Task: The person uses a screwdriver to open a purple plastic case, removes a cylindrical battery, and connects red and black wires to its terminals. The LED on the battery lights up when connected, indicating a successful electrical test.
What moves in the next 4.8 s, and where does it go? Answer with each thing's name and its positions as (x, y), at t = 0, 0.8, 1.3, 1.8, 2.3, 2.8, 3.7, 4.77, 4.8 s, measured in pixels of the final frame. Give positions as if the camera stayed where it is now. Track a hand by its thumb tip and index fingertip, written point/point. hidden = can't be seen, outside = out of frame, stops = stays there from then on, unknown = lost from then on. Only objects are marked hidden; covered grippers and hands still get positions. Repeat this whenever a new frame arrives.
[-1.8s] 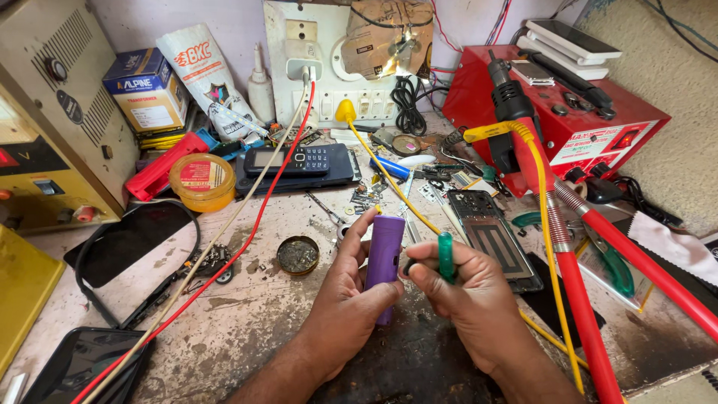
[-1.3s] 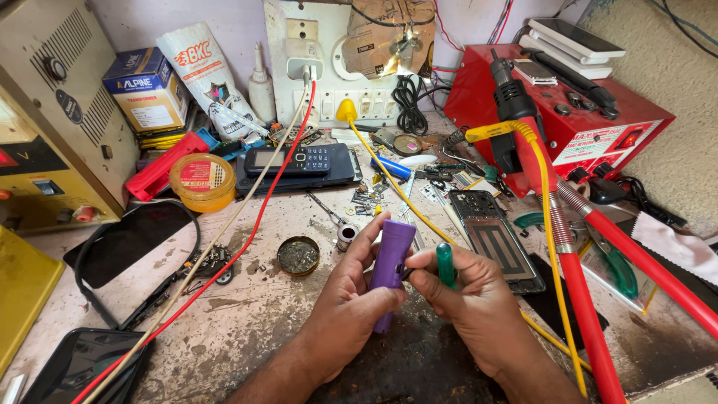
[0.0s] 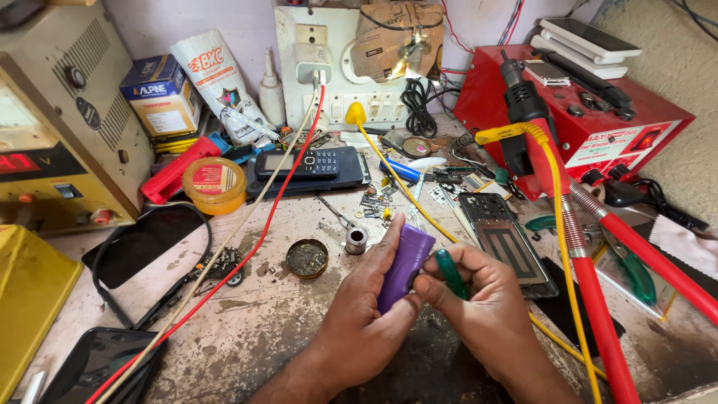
purple plastic torch case: (402, 276) (407, 281) (403, 266) (396, 271) (383, 265) (395, 286) (402, 294) (401, 300) (402, 300)
green-handled screwdriver: (453, 277) (454, 274) (453, 271) (452, 267) (468, 242) (488, 244) (444, 247) (431, 234) (430, 237)
left hand: (413, 301)/(395, 214) (411, 275)/(404, 224) (408, 288)/(387, 207) (402, 288)/(382, 213) (398, 275)/(385, 221) (388, 269)/(387, 221) (405, 274)/(394, 235) (402, 281)/(402, 255) (402, 282)/(402, 256)
right hand: (416, 283)/(423, 272) (423, 278)/(427, 272) (422, 276)/(420, 259) (425, 272)/(422, 254) (456, 245)/(452, 222) (495, 245)/(555, 203) (441, 248)/(475, 221) (432, 222)/(439, 196) (434, 224)/(436, 198)

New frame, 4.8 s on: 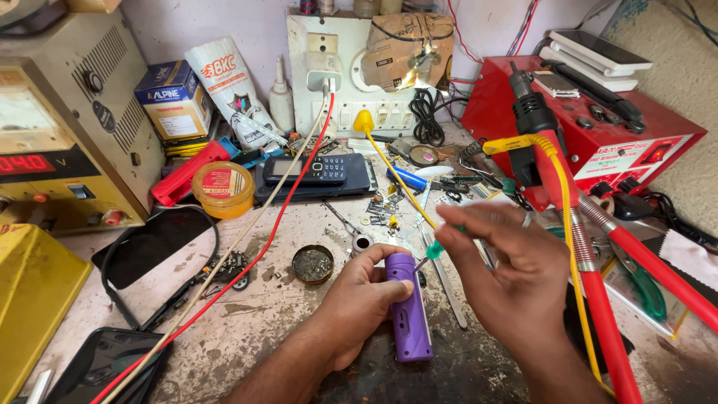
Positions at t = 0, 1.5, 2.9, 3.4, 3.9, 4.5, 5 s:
green-handled screwdriver: (440, 245) (438, 239) (437, 239) (438, 238) (436, 246) (434, 246) (424, 242)
right hand: (443, 232)/(446, 206) (457, 227)/(450, 191) (444, 247)/(446, 197) (445, 245)/(463, 195) (438, 239)/(465, 217) (443, 230)/(450, 205) (454, 232)/(445, 201)

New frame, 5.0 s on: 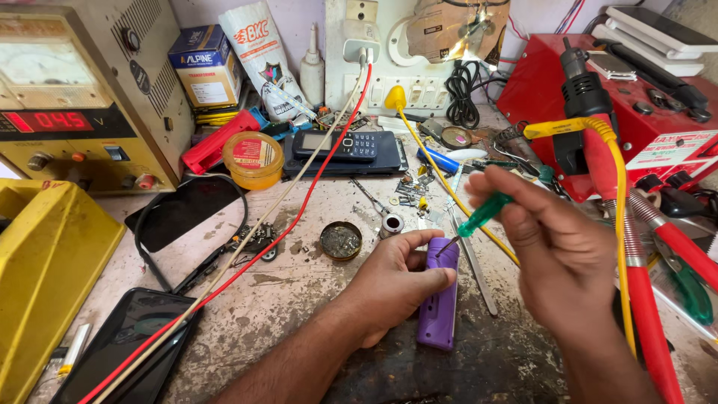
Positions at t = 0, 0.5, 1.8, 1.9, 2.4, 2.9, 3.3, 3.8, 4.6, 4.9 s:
purple plastic torch case: (439, 294) (439, 292) (438, 290) (438, 291) (439, 292) (440, 293) (441, 292) (428, 268) stops
green-handled screwdriver: (471, 224) (477, 227) (471, 223) (470, 228) (473, 223) (474, 225) (480, 227) (520, 272) (508, 282) (503, 285)
left hand: (452, 276)/(450, 240) (451, 274)/(451, 242) (447, 267)/(444, 241) (447, 269)/(445, 241) (451, 274)/(449, 240) (452, 273)/(450, 239) (451, 274)/(449, 240) (429, 251)/(420, 219) stops
right hand: (506, 216)/(499, 182) (502, 211)/(498, 182) (502, 219)/(493, 187) (476, 229)/(489, 190) (500, 217)/(493, 185) (496, 228)/(495, 182) (478, 227)/(498, 185) (534, 269)/(565, 234) (524, 281)/(540, 249) (518, 295)/(546, 245)

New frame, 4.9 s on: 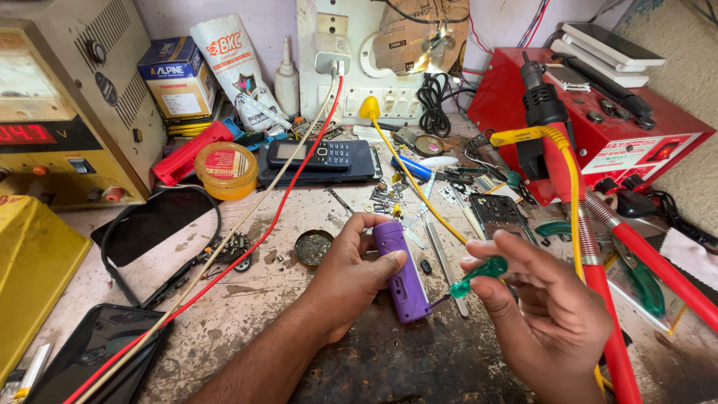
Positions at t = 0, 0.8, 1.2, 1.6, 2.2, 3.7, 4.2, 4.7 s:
green-handled screwdriver: (467, 284) (472, 288) (466, 298) (461, 301) (444, 328) (451, 305) (448, 300) (447, 298)
right hand: (481, 293)/(504, 244) (478, 295)/(495, 250) (499, 307)/(487, 269) (467, 313)/(482, 271) (461, 310)/(428, 279) (458, 317)/(462, 277) (477, 311)/(466, 283) (469, 303)/(463, 261)

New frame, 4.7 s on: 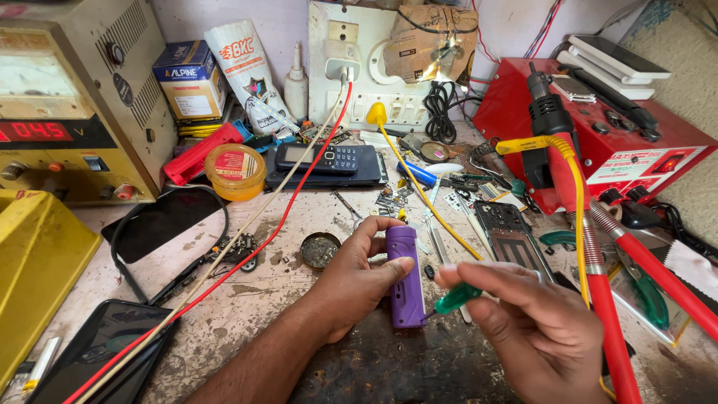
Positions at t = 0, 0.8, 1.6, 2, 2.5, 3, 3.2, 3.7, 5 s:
green-handled screwdriver: (451, 301) (449, 292) (429, 309) (433, 317) (434, 318) (434, 318) (430, 311) (431, 320) (428, 299)
right hand: (473, 306)/(468, 265) (449, 306)/(461, 261) (425, 321)/(445, 279) (447, 317)/(452, 291) (487, 271)/(460, 326) (440, 326)/(435, 291) (435, 322)/(442, 284) (446, 322)/(442, 290) (457, 314)/(443, 279)

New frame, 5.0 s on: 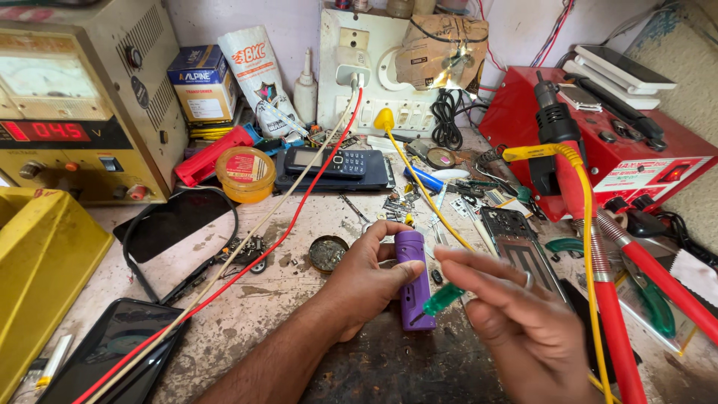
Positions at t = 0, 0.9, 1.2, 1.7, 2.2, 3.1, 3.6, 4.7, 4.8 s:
green-handled screwdriver: (439, 301) (447, 301) (449, 299) (445, 303) (460, 292) (472, 305) (470, 291) (465, 218) (463, 221)
right hand: (468, 316)/(454, 281) (475, 301)/(462, 277) (470, 305)/(460, 267) (467, 300)/(457, 261) (467, 301)/(480, 247) (476, 326)/(492, 284) (477, 304)/(491, 246) (457, 226)/(483, 177) (455, 227)/(478, 178)

